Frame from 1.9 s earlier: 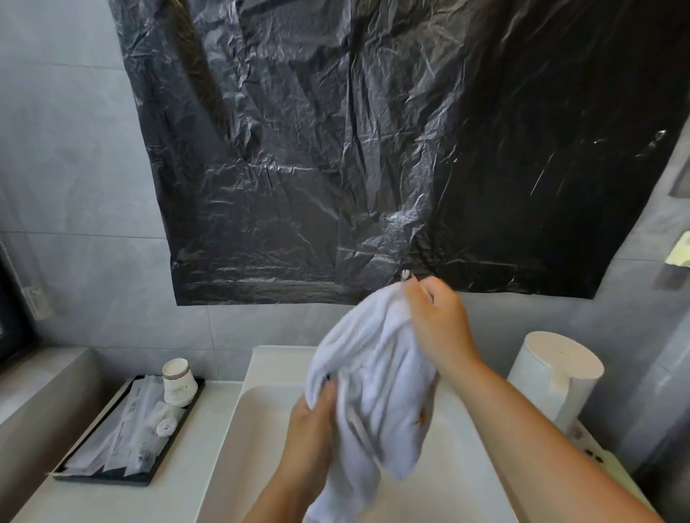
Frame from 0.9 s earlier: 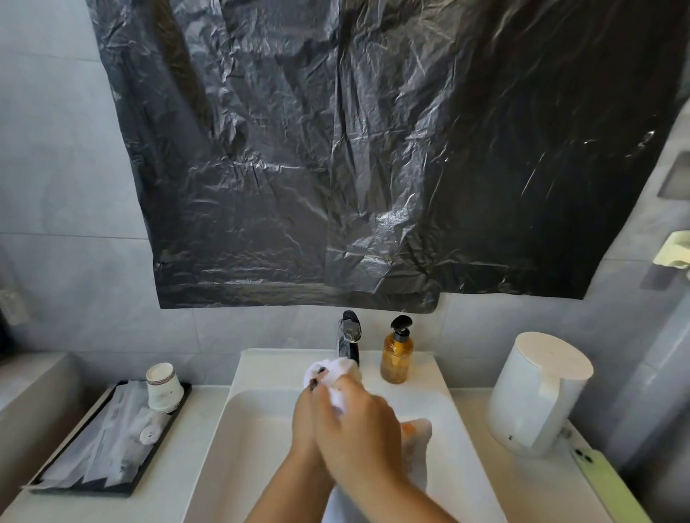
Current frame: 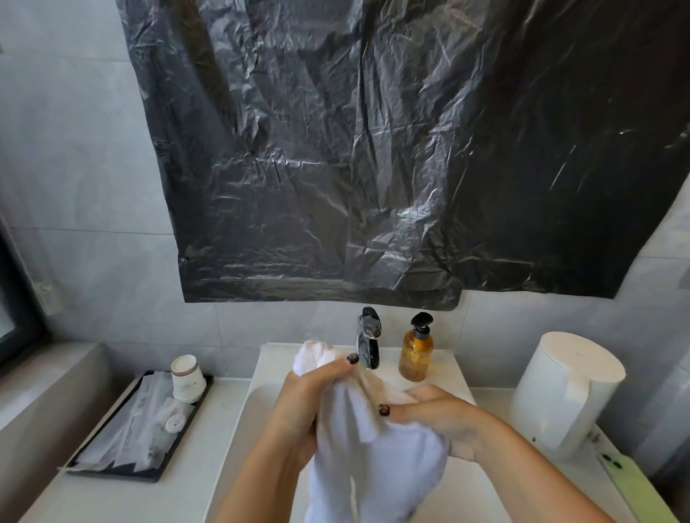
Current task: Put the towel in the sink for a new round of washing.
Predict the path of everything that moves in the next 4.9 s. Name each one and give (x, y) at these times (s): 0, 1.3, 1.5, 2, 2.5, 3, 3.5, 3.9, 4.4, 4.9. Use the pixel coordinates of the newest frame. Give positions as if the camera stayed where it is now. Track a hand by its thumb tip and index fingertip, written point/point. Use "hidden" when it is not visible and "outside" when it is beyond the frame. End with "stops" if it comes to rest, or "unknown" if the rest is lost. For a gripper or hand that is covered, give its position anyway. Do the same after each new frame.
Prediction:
white towel: (367, 448) outside outside outside (360, 513) (357, 471) (347, 498) (363, 432) (364, 408) (362, 454)
left hand: (358, 370)/(356, 368) (353, 493)/(349, 477) (352, 491)/(352, 469) (351, 492)/(357, 476) (318, 483)/(314, 499) (343, 390)/(364, 404) (344, 426)/(356, 427) (330, 404)/(346, 413) (345, 400)/(358, 414) (339, 414)/(350, 427)
right hand: (376, 420)/(375, 421) (362, 498)/(358, 455) (364, 499)/(360, 450) (366, 496)/(358, 446) (384, 464)/(397, 482) (351, 366)/(349, 389) (348, 420)/(344, 433) (346, 372)/(352, 377) (357, 345)/(365, 350) (377, 418)/(374, 424)

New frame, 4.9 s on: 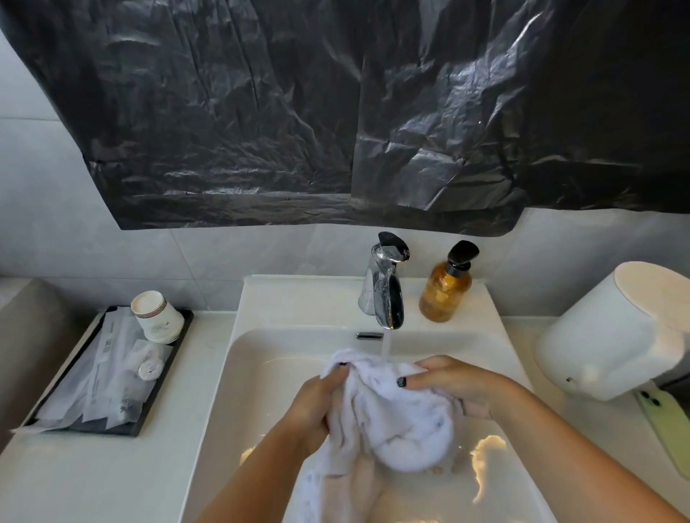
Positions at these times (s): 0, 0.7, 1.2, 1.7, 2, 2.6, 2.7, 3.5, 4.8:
white towel: (377, 421) (380, 428) (360, 424) (365, 422) (393, 410) (412, 392) (409, 402) (409, 382) (375, 457)
left hand: (347, 369)/(360, 380) (385, 331)/(401, 337) (346, 327)/(370, 332) (332, 284)/(350, 293) (328, 334)/(303, 327) (242, 285)/(237, 298) (254, 306)/(256, 320) (218, 236)/(218, 226) (267, 410)/(257, 394)
right hand: (398, 386)/(392, 385) (411, 389)/(405, 431) (390, 357)/(353, 372) (440, 326)/(403, 357) (518, 291)/(513, 299) (617, 229)/(622, 208) (557, 294)/(587, 218) (607, 269)/(602, 258) (488, 402)/(486, 384)

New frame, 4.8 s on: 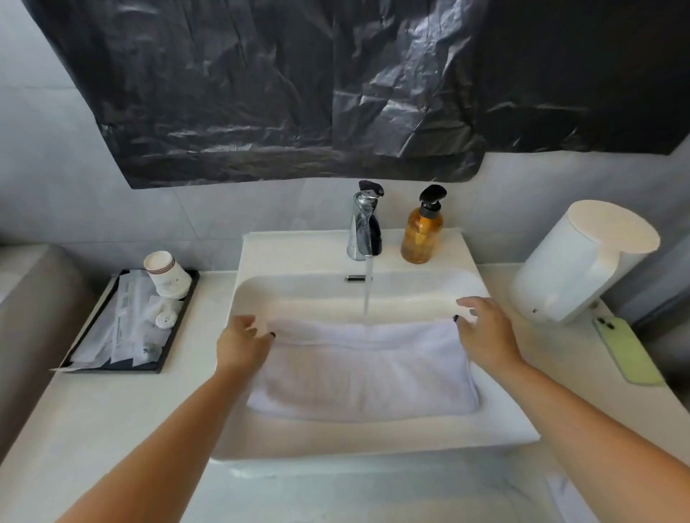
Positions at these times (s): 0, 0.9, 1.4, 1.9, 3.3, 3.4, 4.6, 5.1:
white towel: (364, 369) (362, 347) (359, 337) (364, 345) (372, 351) (371, 350) (349, 297) (356, 312)
left hand: (271, 338)/(262, 326) (341, 333)/(340, 310) (347, 339)/(348, 309) (342, 361)/(338, 334) (382, 354)/(385, 345) (382, 359)/(384, 349) (366, 306)/(360, 309) (359, 286)/(365, 287)
right hand: (457, 320)/(457, 307) (383, 325)/(386, 303) (362, 347)/(373, 324) (388, 370)/(379, 327) (364, 312)/(351, 302) (356, 315)/(348, 305) (364, 300)/(354, 307) (369, 302)/(372, 318)

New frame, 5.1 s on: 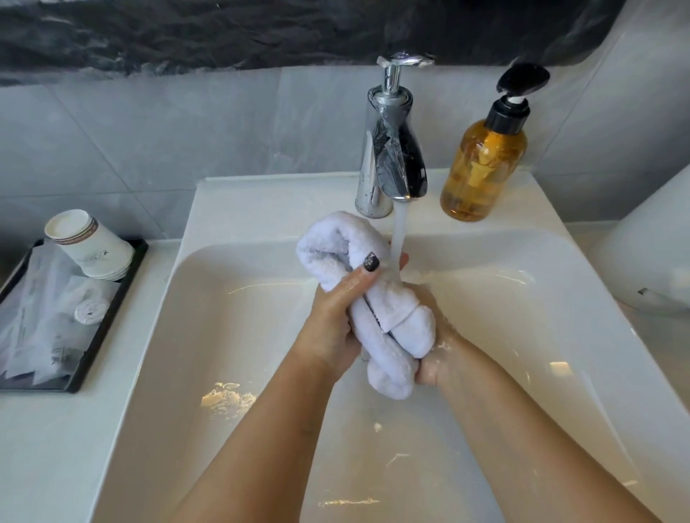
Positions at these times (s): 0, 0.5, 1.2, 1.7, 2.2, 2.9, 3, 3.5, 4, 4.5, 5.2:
white towel: (372, 302) (366, 299) (369, 313) (403, 401) (370, 308) (383, 341) (385, 336) (381, 347) (387, 328) (364, 354) (404, 344)
left hand: (379, 259)/(385, 259) (387, 283)/(382, 283) (388, 286)/(408, 281) (448, 380)/(441, 337) (406, 286)/(366, 257) (389, 300)/(355, 312) (386, 287)/(360, 299) (383, 295)/(369, 319) (367, 326)/(325, 306) (354, 293)/(335, 299) (335, 291)/(323, 308)
right hand: (393, 284)/(399, 312) (387, 277)/(365, 297) (428, 263)/(409, 239) (393, 272)/(400, 300) (436, 237)/(414, 244) (384, 266)/(376, 289) (391, 264)/(386, 283) (393, 307)/(386, 279) (405, 305)/(404, 262) (374, 304)/(384, 291) (414, 304)/(411, 319)

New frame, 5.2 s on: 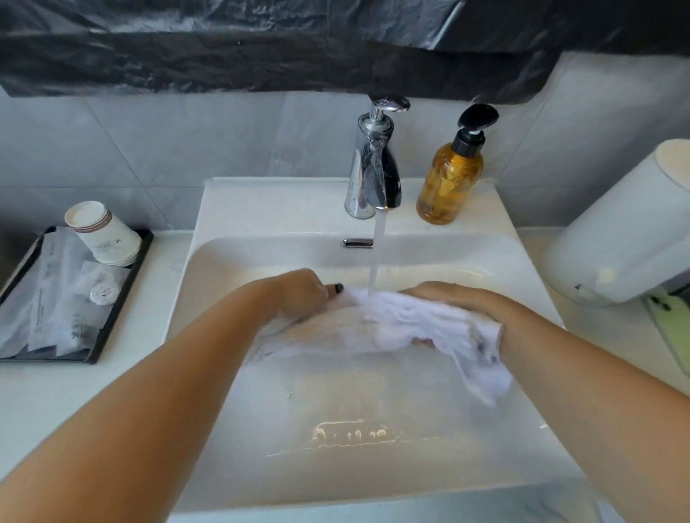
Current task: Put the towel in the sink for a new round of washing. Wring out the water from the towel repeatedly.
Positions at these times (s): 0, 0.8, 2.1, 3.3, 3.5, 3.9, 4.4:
white towel: (383, 326) (363, 319) (350, 339) (407, 427) (433, 398) (412, 356) (400, 300)
left hand: (326, 280)/(315, 295) (347, 296)/(338, 304) (361, 332)/(349, 337) (373, 372)/(369, 391) (365, 330)/(365, 345) (432, 278)/(400, 290) (282, 228)/(297, 244)
right hand: (392, 293)/(388, 305) (374, 281)/(384, 287) (394, 190)/(385, 140) (404, 381)/(415, 381) (444, 340)/(465, 354) (459, 253)/(472, 262) (452, 162)/(465, 163)

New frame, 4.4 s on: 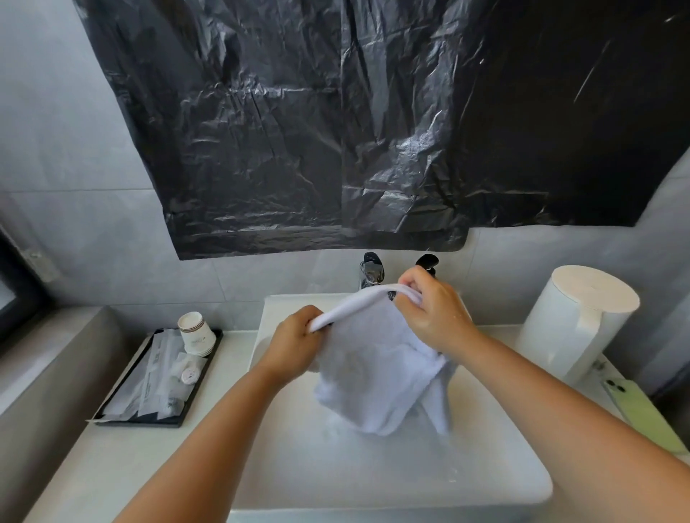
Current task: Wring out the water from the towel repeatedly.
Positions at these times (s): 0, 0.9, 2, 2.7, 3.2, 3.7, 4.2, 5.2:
white towel: (377, 361) (364, 403) (359, 398) (356, 369) (343, 405) (361, 404) (350, 398) (379, 396)
left hand: (319, 325)/(326, 333) (327, 445)/(330, 443) (327, 430)/(320, 444) (331, 331)/(333, 336) (328, 297)/(341, 317) (331, 318)/(349, 329) (319, 296)/(329, 301) (431, 377)/(420, 366)
right hand: (395, 295)/(400, 295) (336, 423)/(344, 427) (338, 430)/(347, 448) (356, 288)/(370, 298) (314, 291)/(326, 316) (336, 297)/(342, 326) (356, 388)/(365, 385) (330, 340)/(321, 308)

